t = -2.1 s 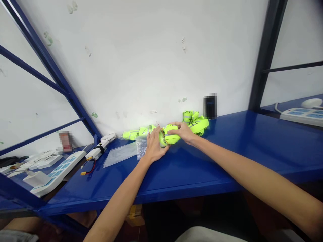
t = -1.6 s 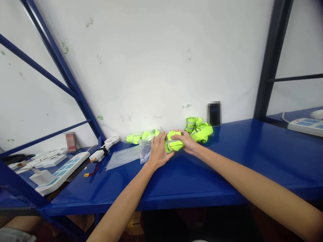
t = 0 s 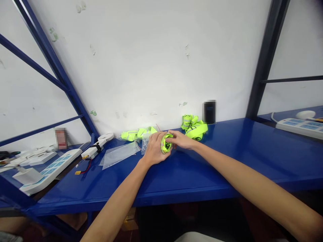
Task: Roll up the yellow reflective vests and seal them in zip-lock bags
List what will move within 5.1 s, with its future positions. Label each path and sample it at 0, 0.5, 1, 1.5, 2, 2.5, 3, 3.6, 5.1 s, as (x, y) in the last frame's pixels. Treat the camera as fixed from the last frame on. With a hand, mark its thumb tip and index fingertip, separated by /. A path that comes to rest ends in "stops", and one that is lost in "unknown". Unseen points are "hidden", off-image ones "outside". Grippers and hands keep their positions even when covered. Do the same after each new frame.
yellow reflective vest: (166, 143) (164, 147) (154, 145) (161, 141) (159, 146) (156, 148) (155, 151) (155, 154) (153, 154)
clear zip-lock bag: (149, 143) (155, 143) (161, 146) (163, 140) (162, 144) (158, 146) (158, 149) (158, 152) (155, 151)
left hand: (170, 148)/(168, 133) (171, 149)/(172, 135) (175, 150)/(175, 137) (166, 139)/(166, 128) (166, 132)/(167, 131) (161, 131)/(160, 135) (164, 134)/(162, 139) (166, 135)/(162, 143) (161, 136)/(160, 140)
right hand: (165, 141)/(166, 139) (165, 141)/(168, 141) (168, 139)/(168, 140) (169, 135)/(169, 134) (169, 131)/(170, 133) (164, 137)/(163, 136) (166, 137)/(164, 135) (166, 136)/(166, 139) (161, 141)/(160, 143)

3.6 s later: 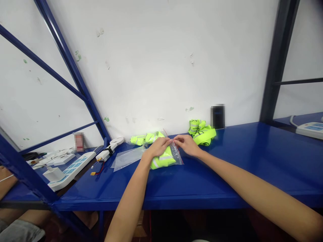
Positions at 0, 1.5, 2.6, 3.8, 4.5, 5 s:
left hand: (173, 140)/(169, 148) (168, 141)/(168, 145) (166, 142)/(167, 141) (168, 141)/(169, 142) (167, 139)/(169, 141) (168, 138)/(172, 142)
right hand: (173, 141)/(173, 144) (168, 145)/(167, 148) (169, 145)/(170, 149) (171, 146)/(173, 149) (172, 143)/(173, 147) (172, 141)/(173, 145)

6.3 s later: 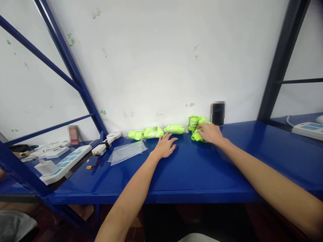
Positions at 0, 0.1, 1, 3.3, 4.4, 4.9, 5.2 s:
yellow reflective vest: (200, 134) (199, 135) (197, 147) (173, 142) (175, 154) stops
left hand: (175, 145)/(177, 139) (178, 146)/(181, 143) (190, 154)/(192, 144) (170, 131)/(175, 128) (162, 129)/(168, 127) (165, 129)/(171, 130) (162, 128)/(167, 130)
right hand: (199, 129)/(199, 130) (194, 130)/(196, 132) (184, 140)/(188, 145) (176, 142)/(171, 127) (183, 133)/(181, 134) (182, 133)/(177, 130) (179, 141)/(174, 132)

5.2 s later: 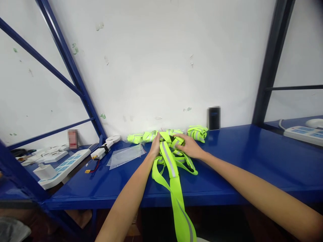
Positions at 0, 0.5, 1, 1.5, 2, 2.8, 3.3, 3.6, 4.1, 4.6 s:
yellow reflective vest: (172, 159) (167, 156) (165, 162) (167, 155) (160, 155) (172, 161) (172, 163) (166, 160) (169, 160) (173, 152)
left hand: (161, 132)/(166, 134) (160, 135)/(166, 135) (164, 134)/(164, 140) (165, 125)/(164, 127) (163, 98)/(155, 96) (167, 131)/(167, 132) (167, 137)/(168, 134) (167, 135)/(159, 129) (164, 137)/(164, 129) (169, 139)/(168, 133)
right hand: (177, 145)/(173, 136) (181, 135)/(183, 130) (177, 140)/(181, 137) (177, 138)/(178, 139) unknown

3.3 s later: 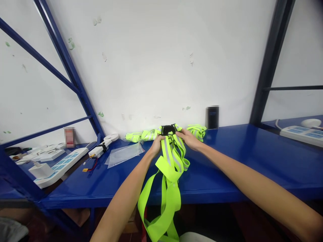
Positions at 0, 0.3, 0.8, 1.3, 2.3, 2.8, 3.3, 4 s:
yellow reflective vest: (170, 161) (165, 159) (167, 159) (171, 150) (170, 146) (168, 145) (168, 143) (172, 143)
left hand: (166, 135)/(167, 133) (166, 134)/(157, 127) (163, 135)/(162, 127) (168, 138)/(167, 132) (166, 138)/(163, 128) (167, 138)/(165, 128) (166, 137)/(162, 128) (170, 136)/(174, 136)
right hand: (175, 133)/(173, 131) (174, 135)/(172, 125) (172, 137)/(174, 124) (177, 137)/(176, 134) (176, 135)/(176, 129) (176, 132)/(173, 133) (176, 137)/(176, 130) (180, 140)/(172, 131)

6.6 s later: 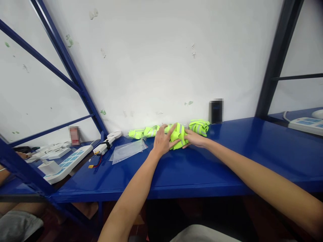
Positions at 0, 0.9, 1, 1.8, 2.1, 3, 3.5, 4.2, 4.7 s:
yellow reflective vest: (177, 136) (177, 141) (177, 140) (175, 142) (178, 142) (177, 136) (174, 136) (171, 135) (167, 150)
clear zip-lock bag: (129, 151) (129, 151) (129, 151) (129, 151) (129, 151) (130, 151) (143, 145) (158, 144) (158, 149)
left hand: (179, 140)/(174, 126) (183, 142)/(180, 132) (183, 143)/(179, 133) (178, 137)/(174, 134) (181, 139)/(175, 130) (148, 140)/(143, 141) (155, 136)/(155, 140) (155, 133)/(163, 138) (158, 134)/(165, 145)
right hand: (180, 140)/(175, 133) (183, 146)/(176, 143) (183, 146)/(175, 143) (177, 142)/(171, 131) (178, 147)/(172, 132) (178, 138)/(178, 127) (176, 140)/(174, 129) (173, 139)/(173, 127) (171, 156)/(164, 144)

